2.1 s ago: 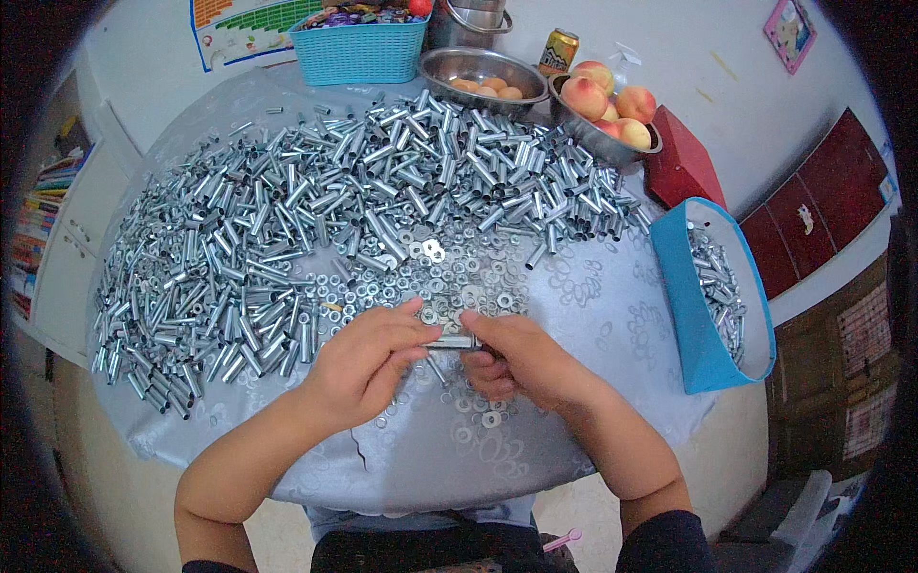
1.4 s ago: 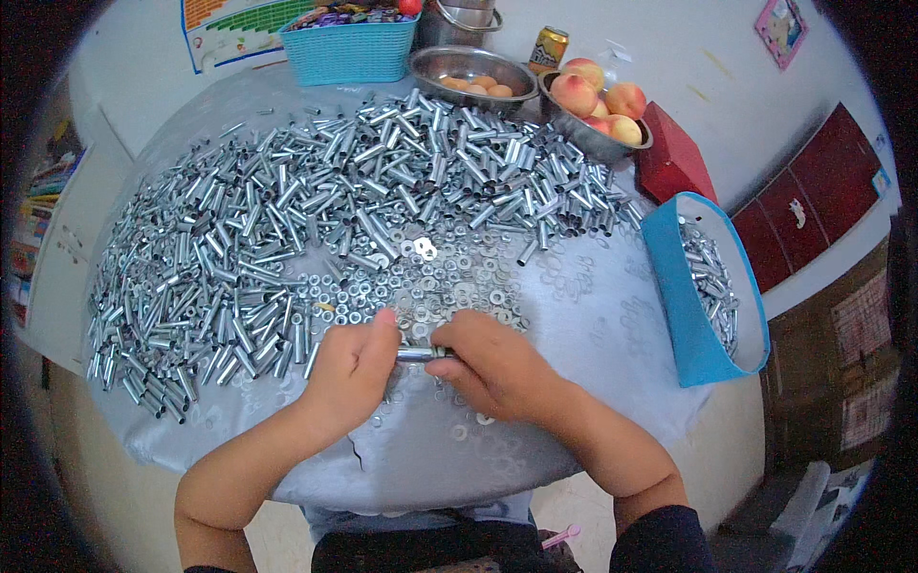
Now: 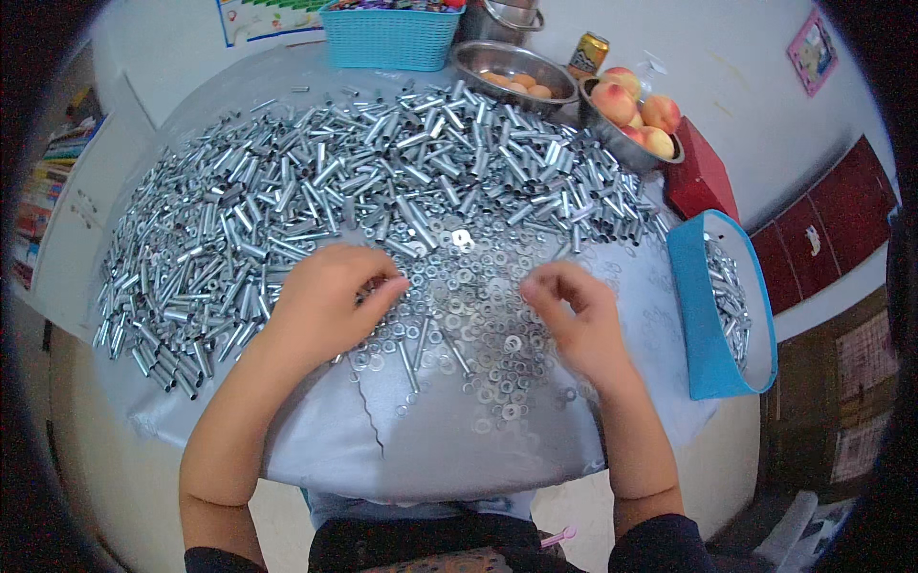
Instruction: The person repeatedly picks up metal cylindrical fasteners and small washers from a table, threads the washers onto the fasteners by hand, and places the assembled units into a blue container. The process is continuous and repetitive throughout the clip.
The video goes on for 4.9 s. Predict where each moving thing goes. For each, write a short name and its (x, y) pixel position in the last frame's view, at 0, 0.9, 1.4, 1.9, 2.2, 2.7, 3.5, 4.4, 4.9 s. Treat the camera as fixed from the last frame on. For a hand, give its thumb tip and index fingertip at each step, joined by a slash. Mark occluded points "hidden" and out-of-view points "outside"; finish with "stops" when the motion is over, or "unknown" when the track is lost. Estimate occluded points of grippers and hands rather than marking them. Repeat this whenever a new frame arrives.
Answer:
threaded steel bolt: hidden (458, 327) (461, 323) (463, 318) (471, 314) (488, 320) hidden hidden hidden
metal cylindrical sleeve fastener: hidden hidden hidden hidden (406, 336) (436, 336) (433, 345) (443, 307) (456, 315)
left hand: (399, 290)/(390, 281) (425, 374)/(407, 343) (333, 262)/(337, 261) (351, 351)/(329, 336) (419, 351)/(409, 328) (448, 350)/(441, 329) (469, 349)/(473, 317) (436, 298)/(443, 280) (439, 300)/(450, 291)
right hand: (524, 294)/(529, 299) (491, 347)/(500, 329) (489, 341)/(495, 325) (488, 338)/(491, 321) (504, 325)/(502, 303) (511, 322)/(507, 302) (505, 327)/(499, 302) (491, 359)/(492, 345) (487, 350)/(496, 328)

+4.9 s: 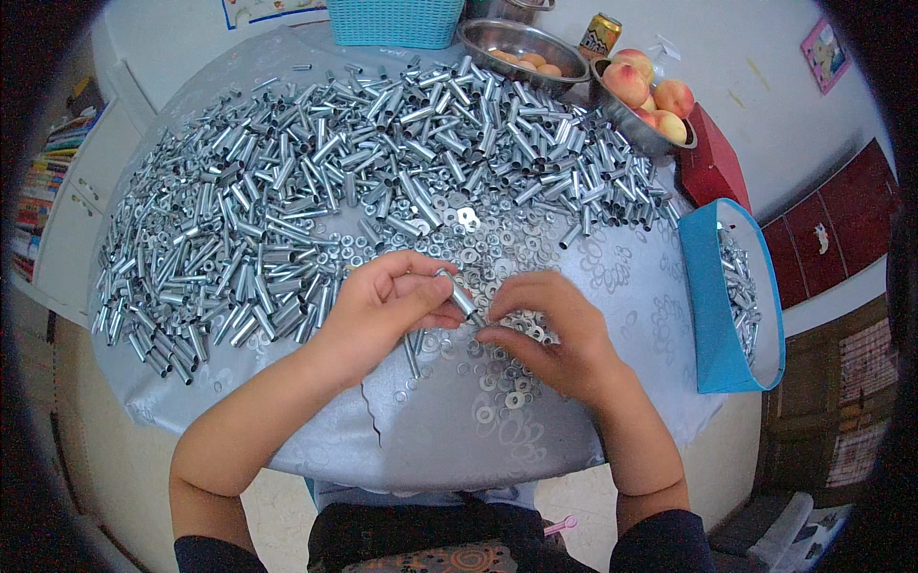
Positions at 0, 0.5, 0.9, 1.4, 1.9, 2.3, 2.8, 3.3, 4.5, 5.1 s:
metal cylindrical sleeve fastener: (459, 297) (494, 312) (491, 313) (451, 305) (453, 305) (457, 306) (459, 307) (461, 309) (463, 322) (460, 303)
small flat washer: (483, 324) (519, 306) (513, 306) (468, 295) (471, 296) (474, 296) (476, 299) (478, 304) (474, 321) (475, 294)
left hand: (441, 281)/(454, 272) (466, 312)/(469, 330) (469, 304)/(480, 340) (442, 283)/(456, 325) (445, 287)/(459, 324) (445, 287)/(460, 324) (447, 290)/(458, 329) (449, 292)/(459, 329) (459, 297)/(468, 337) (445, 284)/(463, 324)
right hand: (491, 335)/(501, 311) (522, 301)/(524, 287) (509, 299)/(514, 277) (512, 299)/(512, 279) (510, 305)/(507, 288) (504, 315)/(500, 300) (510, 307)/(510, 291) (516, 296)/(512, 278) (493, 327)/(486, 296) (498, 306)/(494, 286)

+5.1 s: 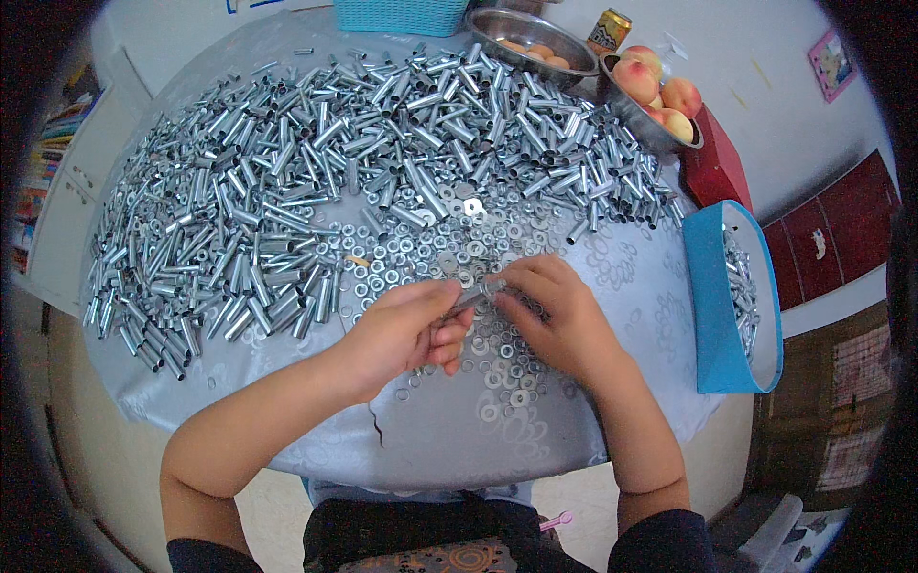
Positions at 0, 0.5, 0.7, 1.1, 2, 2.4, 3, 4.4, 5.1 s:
metal cylindrical sleeve fastener: (466, 298) (415, 241) (422, 249) (448, 270) (470, 297) (474, 305) (473, 310) (479, 317) (483, 323)
small flat washer: (482, 289) (427, 225) (435, 235) (463, 264) (487, 298) (491, 307) (488, 312) (495, 320) (498, 326)
steel hex nut: hidden hidden hidden (512, 267) (504, 299) (508, 309) (505, 312) (508, 321) (509, 330)
left hand: (451, 278)/(468, 319) (395, 226)/(421, 259) (405, 232)/(429, 265) (428, 254)/(443, 294) (453, 286)/(448, 317) (457, 294)/(450, 318) (458, 301)/(450, 325) (460, 307)/(453, 326) (463, 314)/(458, 326)
right hand: (503, 302)/(501, 281) (466, 345)/(451, 319) (467, 336)/(453, 314) (513, 296)/(505, 261) (502, 316)/(509, 288) (502, 326)/(508, 292) (502, 342)/(504, 291) (500, 344)/(510, 317) (500, 348)/(503, 314)

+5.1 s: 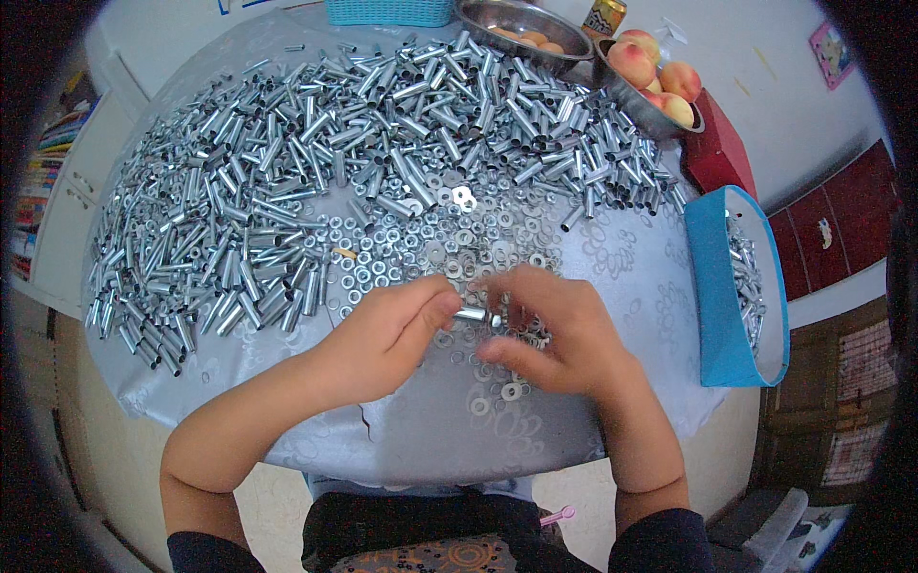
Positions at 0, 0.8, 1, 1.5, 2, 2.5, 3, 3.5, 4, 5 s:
steel hex nut: (496, 321) (490, 305) (491, 311) (489, 304) (485, 304) hidden hidden hidden hidden hidden
threaded steel bolt: hidden hidden hidden hidden hidden hidden hidden (410, 313) (423, 328) (450, 301)
left hand: (448, 305)/(445, 317) (445, 294)/(444, 313) (448, 298)/(444, 315) (445, 303)/(440, 309) (445, 310)/(438, 314) (452, 323)/(452, 282) (452, 322)/(453, 262) (353, 232)/(350, 219) (311, 241)/(323, 229) (394, 299)/(404, 257)
right hand: (486, 340)/(489, 305) (485, 325)/(491, 296) (488, 325)/(496, 302) (476, 321)/(485, 303) (477, 321)/(491, 305) (514, 269)/(514, 314) (739, 203)/(705, 206) (487, 303)/(493, 293) (450, 325)/(434, 304) (485, 309)/(474, 287)

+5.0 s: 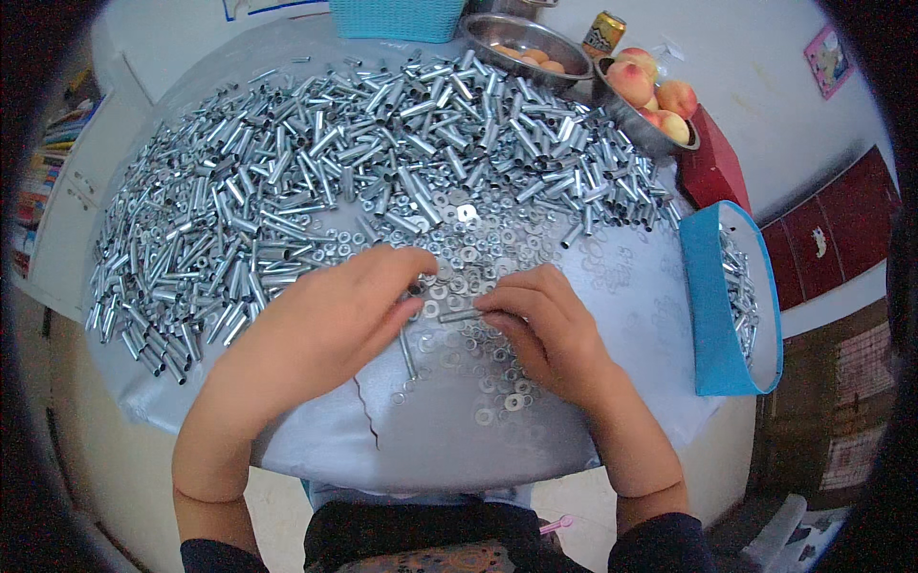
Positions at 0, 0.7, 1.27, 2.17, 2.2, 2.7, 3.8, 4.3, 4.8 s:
threaded steel bolt: (460, 315) (480, 325) (497, 334) hidden hidden hidden hidden hidden hidden
metal cylindrical sleeve fastener: (420, 284) (461, 319) (461, 302) (462, 277) (464, 278) (456, 277) (454, 280) (457, 280) (448, 298)
small flat washer: hidden hidden hidden hidden hidden hidden (482, 289) (487, 286) (464, 301)
left hand: (406, 313)/(416, 272) (466, 340)/(469, 287) (482, 369)/(479, 295) (432, 254)/(440, 254) (433, 256)/(442, 256) (427, 254)/(438, 263) (427, 257)/(437, 269) (428, 254)/(441, 276) (437, 257)/(414, 320)
right hand: (492, 323)/(483, 302) (523, 313)/(510, 290) (507, 327)/(500, 297) (502, 303)/(504, 281) (501, 302)/(503, 280) (496, 303)/(494, 280) (497, 302)/(507, 279) (500, 304)/(505, 283) (500, 319)/(500, 292)

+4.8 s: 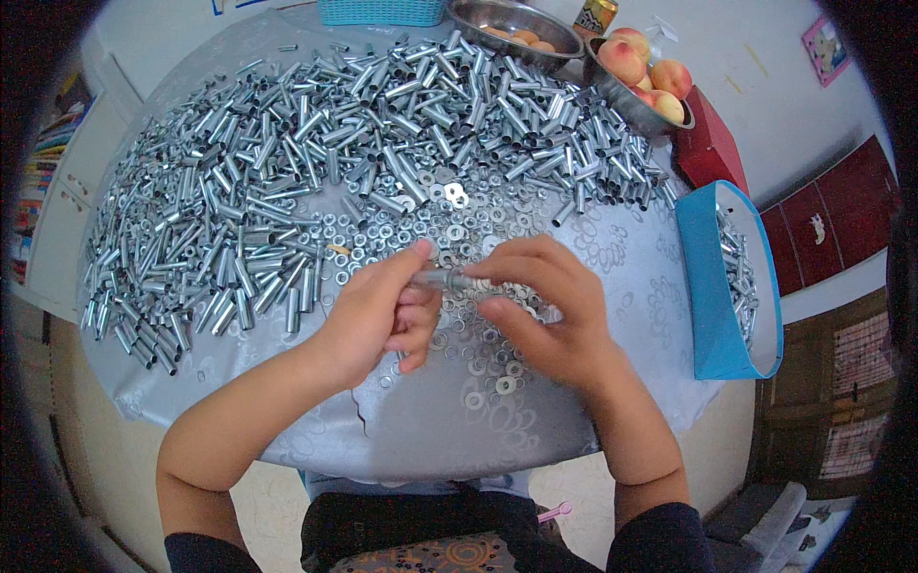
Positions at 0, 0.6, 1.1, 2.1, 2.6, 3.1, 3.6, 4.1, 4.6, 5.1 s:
metal cylindrical sleeve fastener: (430, 278) (426, 270) (440, 283) (438, 272) (416, 258) (426, 261) (436, 273) (438, 277) (439, 279) (444, 286)
small flat washer: (448, 281) (443, 269) (458, 283) (456, 271) (433, 252) (443, 257) (453, 274) (457, 277) (457, 280) (464, 287)
steel hex nut: hidden hidden hidden hidden hidden (488, 239) (476, 272) (473, 278) (476, 283) (479, 289)
left hand: (419, 236)/(397, 302) (416, 239)/(392, 297) (421, 244)/(406, 306) (411, 232)/(407, 301) (396, 220)/(391, 288) (403, 226)/(396, 292) (412, 232)/(403, 302) (419, 236)/(408, 311) (418, 236)/(413, 306) (427, 247)/(417, 312)
right hand: (484, 298)/(483, 270) (469, 297)/(476, 282) (485, 285)/(480, 261) (481, 293)/(484, 244) (491, 261)/(482, 236) (488, 263)/(493, 235) (478, 294)/(478, 257) (484, 298)/(477, 264) (480, 304)/(485, 266) (475, 319)/(482, 271)

